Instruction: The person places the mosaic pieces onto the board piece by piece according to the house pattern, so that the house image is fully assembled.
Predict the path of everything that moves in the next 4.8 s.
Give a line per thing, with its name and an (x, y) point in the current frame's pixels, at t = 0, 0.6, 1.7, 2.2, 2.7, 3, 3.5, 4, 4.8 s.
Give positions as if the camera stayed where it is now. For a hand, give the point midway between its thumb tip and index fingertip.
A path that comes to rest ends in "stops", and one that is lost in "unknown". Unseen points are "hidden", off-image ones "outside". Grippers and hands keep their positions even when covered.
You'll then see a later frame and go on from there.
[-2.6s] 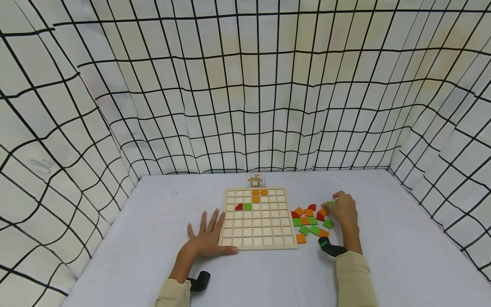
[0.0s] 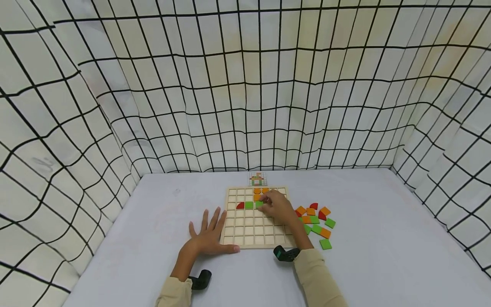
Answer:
right hand: (250, 204) (247, 204) (249, 205) (252, 203) (274, 196) (293, 196) (303, 204) (302, 203) (298, 203)

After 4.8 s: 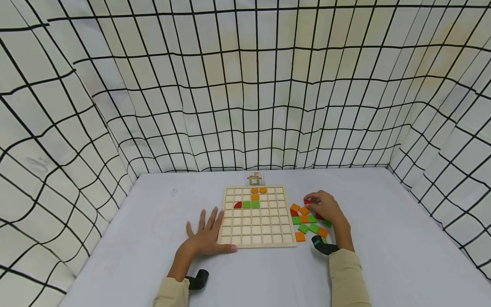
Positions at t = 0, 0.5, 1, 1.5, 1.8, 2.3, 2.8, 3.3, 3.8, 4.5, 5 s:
red quarter-circle tile: (308, 201) (304, 198) (287, 198) (269, 201) (265, 202) stops
right hand: (295, 202) (292, 199) (274, 199) (257, 202) (253, 204) (252, 204) (253, 204) (252, 203) (253, 204) (260, 199) (279, 196)

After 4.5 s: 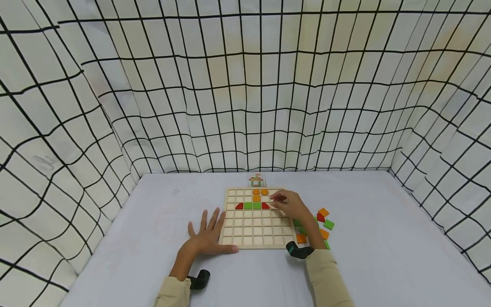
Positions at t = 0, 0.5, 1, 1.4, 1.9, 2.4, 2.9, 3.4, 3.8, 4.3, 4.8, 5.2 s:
red quarter-circle tile: (295, 215) (295, 215) (295, 215) (295, 215) (295, 215) (295, 214) (295, 211) (296, 210) (297, 209) (296, 208) (266, 211) (245, 212)
right hand: (262, 201) (280, 198) (292, 208) (303, 210) (289, 214) (284, 213) (284, 212) (287, 211) (289, 209) (289, 207) (259, 210) (237, 212)

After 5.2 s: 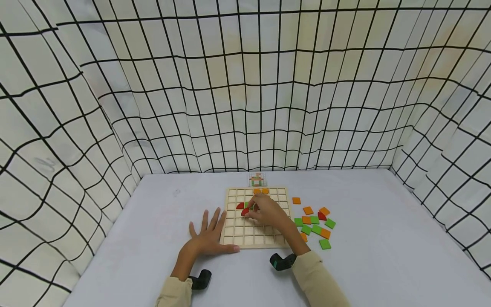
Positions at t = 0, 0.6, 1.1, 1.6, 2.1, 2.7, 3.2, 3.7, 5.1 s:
red quarter-circle tile: (245, 211) (230, 212) stops
right hand: (238, 212) (224, 212) (224, 213) (224, 212) (223, 212) (225, 210) (251, 198) (280, 191) (288, 200)

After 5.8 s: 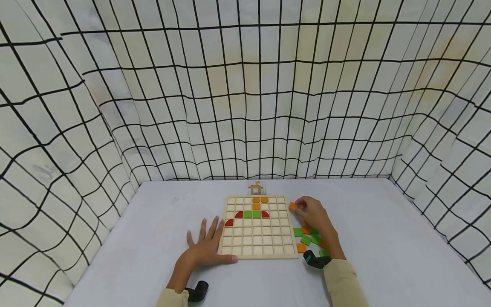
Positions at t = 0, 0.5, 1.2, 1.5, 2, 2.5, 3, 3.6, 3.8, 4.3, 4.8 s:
orange square tile: (293, 206) (280, 206) (253, 219) (242, 221) (239, 221) stops
right hand: (285, 206) (271, 207) (244, 219) (235, 220) (231, 221) (230, 221) (230, 220) (252, 206) (271, 203) (297, 210) (298, 216)

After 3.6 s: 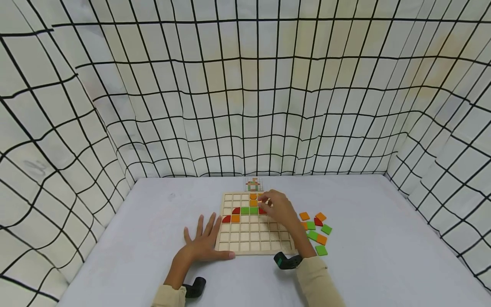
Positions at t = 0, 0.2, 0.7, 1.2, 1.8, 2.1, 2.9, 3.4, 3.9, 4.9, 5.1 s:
orange square tile: (304, 216) (304, 216) (304, 216) (304, 216) (303, 213) (300, 211) (261, 214) (248, 217) stops
right hand: (249, 203) (268, 200) (294, 207) (295, 213) (294, 213) (291, 210) (252, 214) (239, 216) stops

